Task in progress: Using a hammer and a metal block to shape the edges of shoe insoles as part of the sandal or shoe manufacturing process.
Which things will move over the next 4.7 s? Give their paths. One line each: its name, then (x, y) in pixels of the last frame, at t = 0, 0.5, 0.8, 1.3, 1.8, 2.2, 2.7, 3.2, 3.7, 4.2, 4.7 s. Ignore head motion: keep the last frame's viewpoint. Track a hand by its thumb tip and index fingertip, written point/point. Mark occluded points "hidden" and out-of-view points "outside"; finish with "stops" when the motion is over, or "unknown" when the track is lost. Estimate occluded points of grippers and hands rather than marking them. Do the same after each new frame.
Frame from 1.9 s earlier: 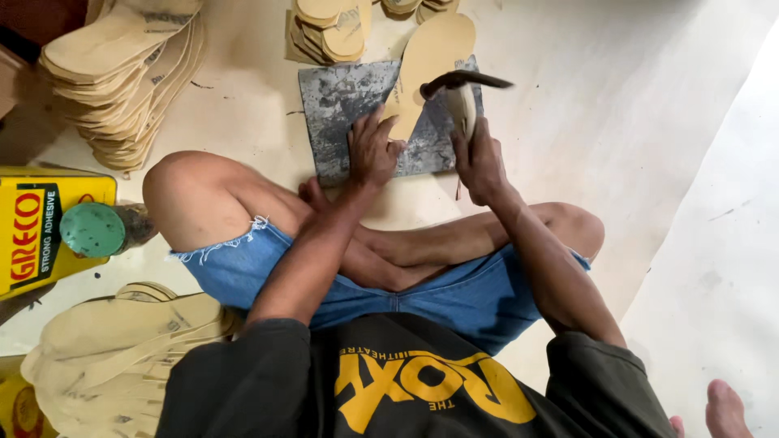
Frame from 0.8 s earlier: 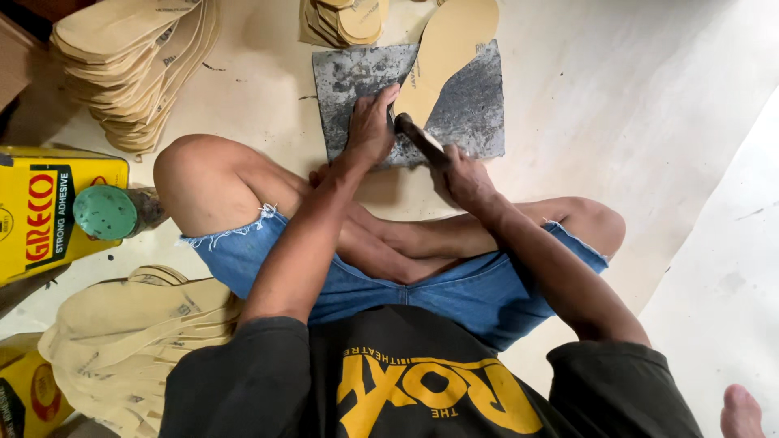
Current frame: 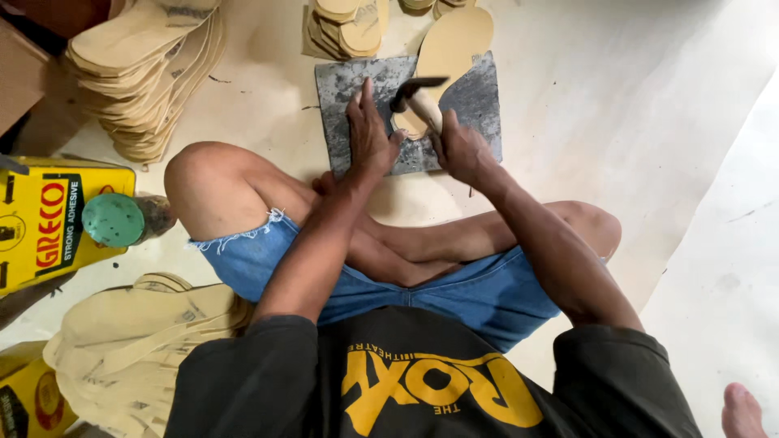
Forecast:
hammer with wooden handle: (426, 107) (449, 74) (467, 88) (460, 143) (450, 127) (489, 136) (480, 131) (481, 133) (494, 125) (429, 82) (464, 91)
tan insole: (443, 66) (440, 63) (439, 64) (437, 71) (442, 62) (441, 61) outside outside hidden hidden hidden
tan insole: hidden hidden hidden hidden hidden outside outside outside (433, 48) (433, 53) (432, 59)
left hand: (403, 134)/(366, 80) (406, 127)/(370, 78) (406, 133)/(383, 87) (388, 128)/(397, 106) (390, 129)/(386, 86) (413, 128)/(396, 104) outside outside (417, 139)/(411, 109) (424, 141)/(414, 114) (426, 137)/(414, 114)
right hand: (432, 132)/(442, 132) (439, 107)/(456, 107) (459, 121)/(473, 121) (454, 161)/(470, 152) (446, 149)/(460, 144) (472, 144)/(465, 156) (464, 133)/(463, 151) (463, 140)/(462, 152) (477, 143)/(488, 142) (426, 116)/(443, 103) (449, 119)/(463, 116)

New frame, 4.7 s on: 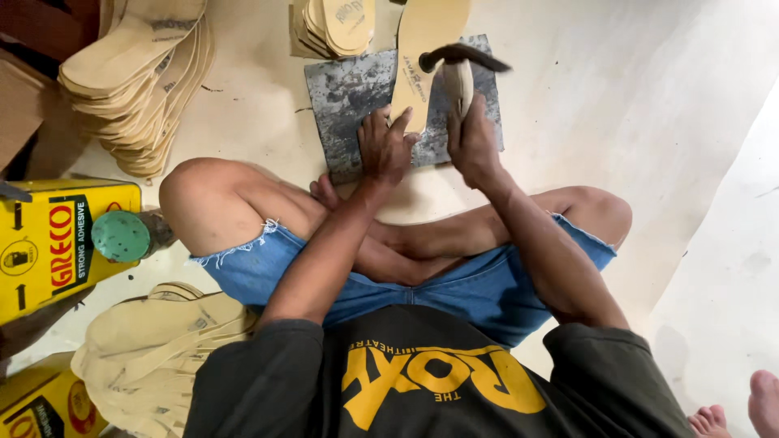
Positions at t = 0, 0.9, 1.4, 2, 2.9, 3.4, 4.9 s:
hammer with wooden handle: (458, 85) (465, 135) (442, 139) (418, 123) (429, 81) (449, 144) (485, 98)
left hand: (424, 134)/(410, 111) (394, 132)/(406, 118) (364, 141)/(391, 96) (395, 142)/(371, 76) (403, 133)/(362, 77) (405, 133)/(368, 77) (420, 125)/(394, 84)
right hand: (444, 115)/(459, 111) (459, 155)/(473, 147) (448, 159)/(453, 138) (430, 148)/(444, 143) (436, 111)/(438, 116) (453, 157)/(461, 147) (478, 111)/(477, 115)

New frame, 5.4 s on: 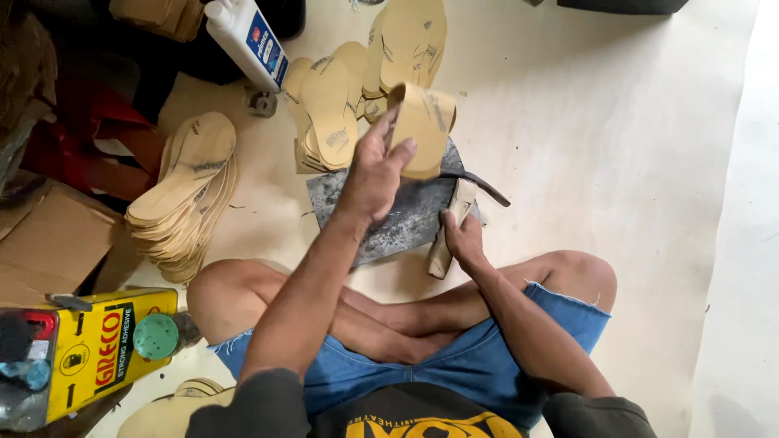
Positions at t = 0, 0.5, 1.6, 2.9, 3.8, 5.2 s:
hammer with wooden handle: (460, 204) (461, 204) (407, 188) (429, 191) (428, 230) (395, 176)
tan insole: (422, 125) (403, 38) hidden hidden hidden hidden
tan insole: (329, 112) (327, 104) (385, 154) (395, 158) (390, 161) (387, 156)
left hand: (412, 144)/(405, 109) (358, 149)/(334, 119) (406, 220)/(391, 202) (403, 217)/(390, 201) (401, 222)/(385, 197) (394, 214)/(349, 186)
right hand: (445, 212)/(446, 224) (446, 211)/(447, 223) (392, 210)/(407, 198) (428, 218)/(439, 212) (435, 243)/(438, 234) (405, 199)/(414, 195)

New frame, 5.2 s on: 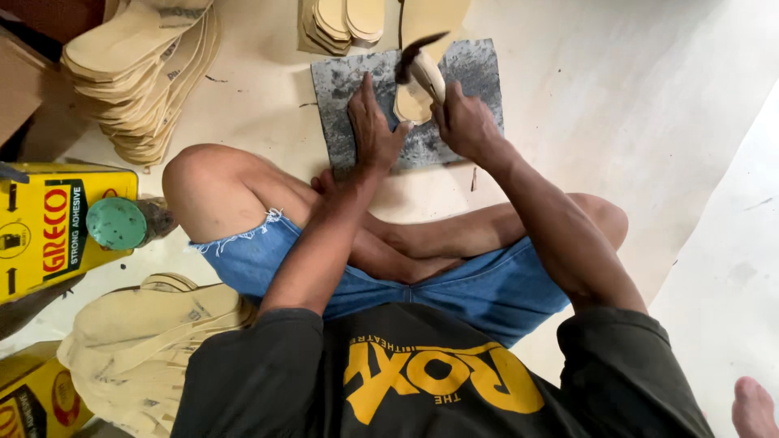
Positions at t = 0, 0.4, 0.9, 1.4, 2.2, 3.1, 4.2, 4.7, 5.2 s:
hammer with wooden handle: (427, 73) (443, 66) (457, 97) (469, 138) (458, 107) (490, 126) (488, 125) (418, 106) (441, 90)
tan insole: (425, 43) (425, 42) (425, 48) (426, 53) (429, 39) outside hidden hidden hidden
tan insole: (365, 15) (365, 15) (365, 15) (365, 15) (365, 15) (365, 15) (402, 55) (409, 47) (411, 57)
left hand: (413, 122)/(367, 76) (408, 128)/(373, 77) (411, 125)/(402, 98) (394, 129)/(393, 88) (404, 114)/(393, 81) outside (413, 144)/(408, 116) stops
right hand: (434, 104)/(444, 102) (446, 97)/(450, 102) (448, 128)/(461, 126) (457, 150)/(468, 144) (456, 130)/(459, 136) (474, 130)/(466, 152) (470, 149)/(483, 145) (411, 132)/(426, 120) (430, 121)/(445, 117)

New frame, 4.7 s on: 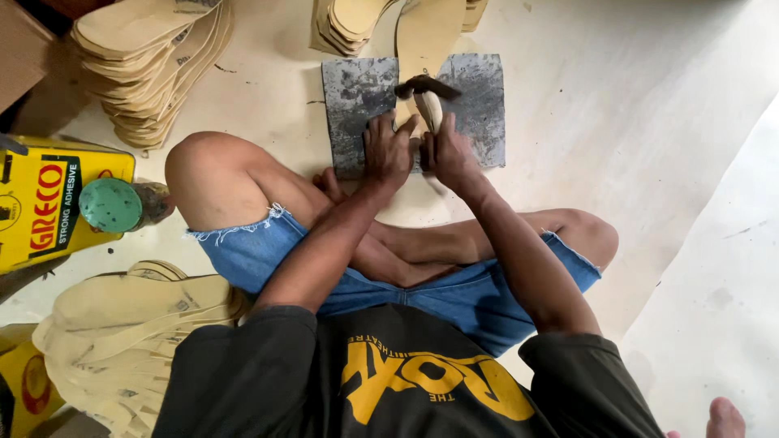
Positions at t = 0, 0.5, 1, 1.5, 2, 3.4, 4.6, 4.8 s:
hammer with wooden handle: (428, 108) (452, 95) (481, 91) (464, 142) (457, 137) (456, 86) (477, 90) (469, 98)
left hand: (420, 140)/(417, 117) (418, 144)/(416, 120) (425, 136)/(412, 113) (428, 134)/(406, 108) (411, 145)/(405, 106) (418, 139)/(379, 88) (417, 142)/(401, 103) (415, 141)/(399, 104)
right hand: (419, 133)/(435, 123) (440, 124)/(454, 121) (467, 120)/(478, 122) (458, 160)/(474, 155) (457, 160)/(467, 151) (453, 117)/(458, 114) (463, 125)/(476, 123) (463, 131)/(470, 134)

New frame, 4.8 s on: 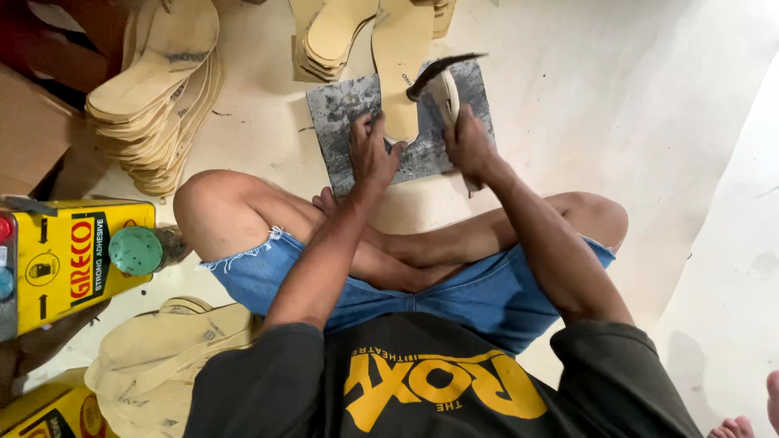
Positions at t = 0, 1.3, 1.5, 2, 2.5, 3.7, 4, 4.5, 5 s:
hammer with wooden handle: (446, 96) (483, 123) (484, 124) (482, 123) (478, 126) (400, 113) (399, 89) (410, 115) (434, 114)
tan insole: (399, 64) outside outside outside outside hidden hidden hidden hidden
tan insole: (337, 27) (337, 27) (337, 27) outside outside (379, 69) (379, 74) (375, 92) (382, 87)
left hand: (404, 146)/(382, 114) outside outside (342, 27)/(338, 13) (362, 35)/(345, 39) (393, 148)/(368, 122) (395, 147)/(370, 125) (406, 172)/(379, 130) (397, 154)/(382, 132)
right hand: (444, 129)/(453, 130) (467, 129)/(471, 142) (468, 131)/(474, 142) (465, 132)/(465, 142) (466, 135)/(465, 147) (391, 137)/(403, 124) (389, 119)/(405, 111) (407, 145)/(420, 134) (430, 137)/(435, 133)

